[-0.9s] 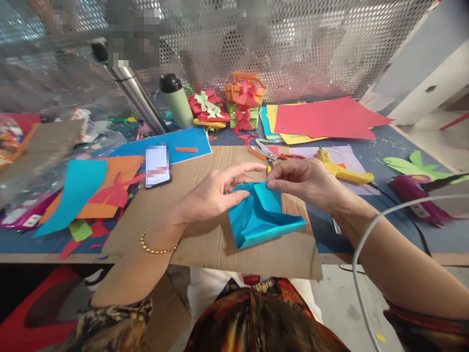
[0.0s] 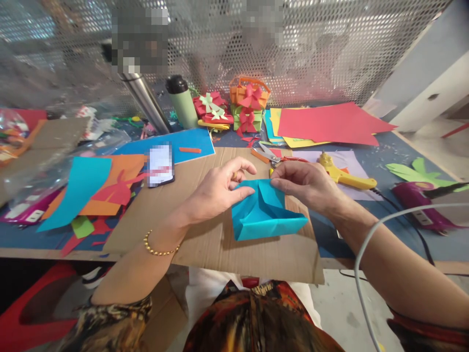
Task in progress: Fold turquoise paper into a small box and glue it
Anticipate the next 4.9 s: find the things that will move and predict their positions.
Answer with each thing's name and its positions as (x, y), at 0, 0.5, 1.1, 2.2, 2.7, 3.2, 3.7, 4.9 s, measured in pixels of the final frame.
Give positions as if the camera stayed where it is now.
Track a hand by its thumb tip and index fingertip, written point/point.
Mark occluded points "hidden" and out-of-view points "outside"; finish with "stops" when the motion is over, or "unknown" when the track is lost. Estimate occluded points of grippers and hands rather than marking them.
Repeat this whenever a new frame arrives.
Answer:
left hand: (246, 187)/(249, 173) (244, 190)/(262, 182) (241, 190)/(259, 182) (240, 188)/(258, 180) (241, 188)/(257, 181) (242, 190)/(260, 174) (246, 190)/(259, 168) (244, 192)/(253, 191)
right hand: (261, 178)/(269, 184) (258, 182)/(266, 185) (258, 190)/(263, 180) (261, 183)/(270, 188) (268, 169)/(271, 183) (260, 182)/(266, 187) (260, 177)/(269, 184) (252, 186)/(267, 191)

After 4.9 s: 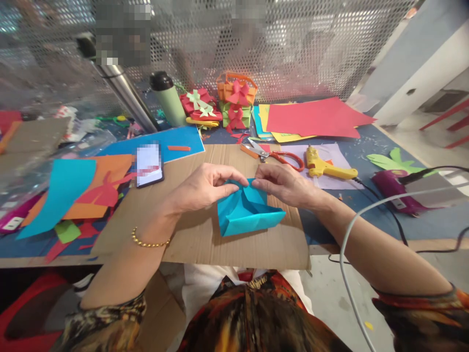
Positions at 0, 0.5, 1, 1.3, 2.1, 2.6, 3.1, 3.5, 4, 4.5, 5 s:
folded turquoise paper box: (248, 209) (245, 220) (249, 206) (245, 201) (238, 197) (235, 187) (235, 188) (236, 190) stops
left hand: (233, 187)/(241, 185) (235, 198)/(243, 194) (243, 189)/(244, 169) (251, 191)/(238, 188) (246, 181)/(240, 178) (238, 167)/(225, 168) (241, 170)/(230, 167) (244, 174)/(232, 171) stops
right hand: (240, 181)/(256, 186) (236, 197)/(254, 195) (239, 181)/(256, 186) (240, 174)/(254, 182) (258, 147)/(255, 182) (247, 166)/(255, 181) (254, 155)/(255, 176) (241, 172)/(258, 180) stops

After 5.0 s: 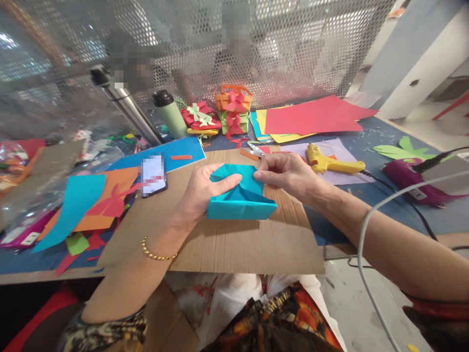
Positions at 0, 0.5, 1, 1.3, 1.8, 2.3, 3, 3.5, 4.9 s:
folded turquoise paper box: (240, 193) (238, 193) (238, 193) (239, 194) (240, 195) (237, 192) (235, 191) (236, 192) (250, 205)
left hand: (242, 174)/(233, 176) (244, 175)/(232, 177) (244, 175)/(234, 175) (244, 177)/(233, 179) (246, 177)/(232, 180) (242, 173)/(232, 171) (241, 171)/(232, 170) (240, 172)/(232, 170) (259, 190)/(234, 194)
right hand: (241, 173)/(260, 178) (241, 174)/(251, 176) (247, 163)/(263, 179) (242, 168)/(260, 178) (242, 168)/(261, 179) (250, 150)/(254, 172) (245, 160)/(266, 177) (248, 155)/(259, 176) (233, 181)/(248, 183)

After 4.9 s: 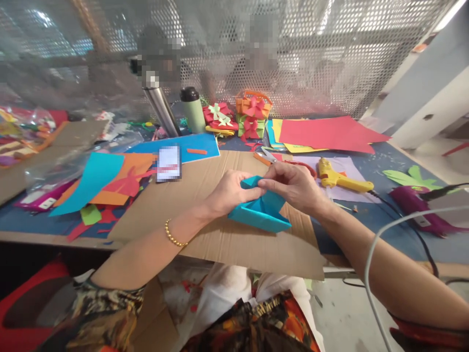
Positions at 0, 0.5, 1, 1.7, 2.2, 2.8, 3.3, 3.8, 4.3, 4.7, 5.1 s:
folded turquoise paper box: (259, 205) (262, 198) (264, 194) (266, 200) (259, 191) (265, 197) (265, 201) (265, 204) stops
left hand: (271, 192)/(245, 193) (263, 189)/(247, 191) (257, 171)/(244, 183) (256, 174)/(246, 185) (251, 167)/(237, 177) (254, 173)/(250, 181) (252, 173)/(252, 183) (255, 176)/(246, 189) (256, 175)/(247, 187) (255, 175)/(255, 185) (256, 177)/(259, 185)
right hand: (248, 179)/(260, 185) (256, 172)/(266, 179) (259, 167)/(269, 176) (270, 157)/(266, 161) (266, 163)/(268, 172) (264, 172)/(261, 172) (276, 175)/(259, 180) (272, 177)/(259, 169) (267, 175)/(261, 175) (270, 171)/(260, 178) (268, 174)/(257, 179)

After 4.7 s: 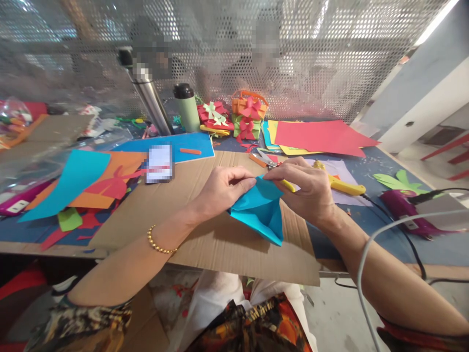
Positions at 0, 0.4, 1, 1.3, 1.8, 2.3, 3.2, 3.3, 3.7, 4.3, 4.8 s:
folded turquoise paper box: (260, 208) (260, 211) (258, 211) (258, 213) (259, 216) (259, 217) (260, 218) (260, 219) (261, 218) (260, 218) (257, 216)
right hand: (266, 174)/(256, 181) (265, 176)/(253, 182) (266, 179)/(253, 182) (263, 182)/(258, 187) (265, 182)/(256, 185) (266, 177)/(253, 185) (263, 176)/(250, 185) (262, 176)/(250, 186) (265, 177)/(255, 181) (262, 181)/(258, 185) (264, 185)/(265, 189)

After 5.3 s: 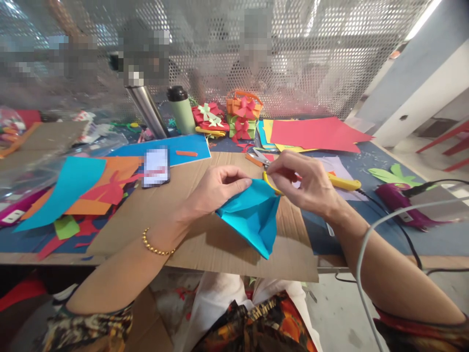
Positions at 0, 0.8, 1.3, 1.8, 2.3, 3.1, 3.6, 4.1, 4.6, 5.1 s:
folded turquoise paper box: (252, 215) (253, 222) (257, 226) (260, 225) (263, 224) (262, 228) (257, 201) (253, 192) (256, 196) (255, 197)
left hand: (251, 182)/(245, 185) (255, 183)/(241, 191) (251, 184)/(240, 194) (251, 186)/(234, 195) (251, 186)/(232, 197) (265, 190)/(233, 196) (252, 173)/(229, 184) (236, 170)/(232, 167) (246, 179)/(239, 182) (249, 169)/(243, 178)
right hand: (267, 172)/(264, 178) (249, 177)/(259, 190) (244, 179)/(257, 189) (247, 172)/(266, 188) (244, 180)/(261, 191) (243, 180)/(264, 191) (278, 137)/(259, 168) (252, 171)/(255, 172) (251, 175)/(258, 176) (249, 177)/(254, 177)

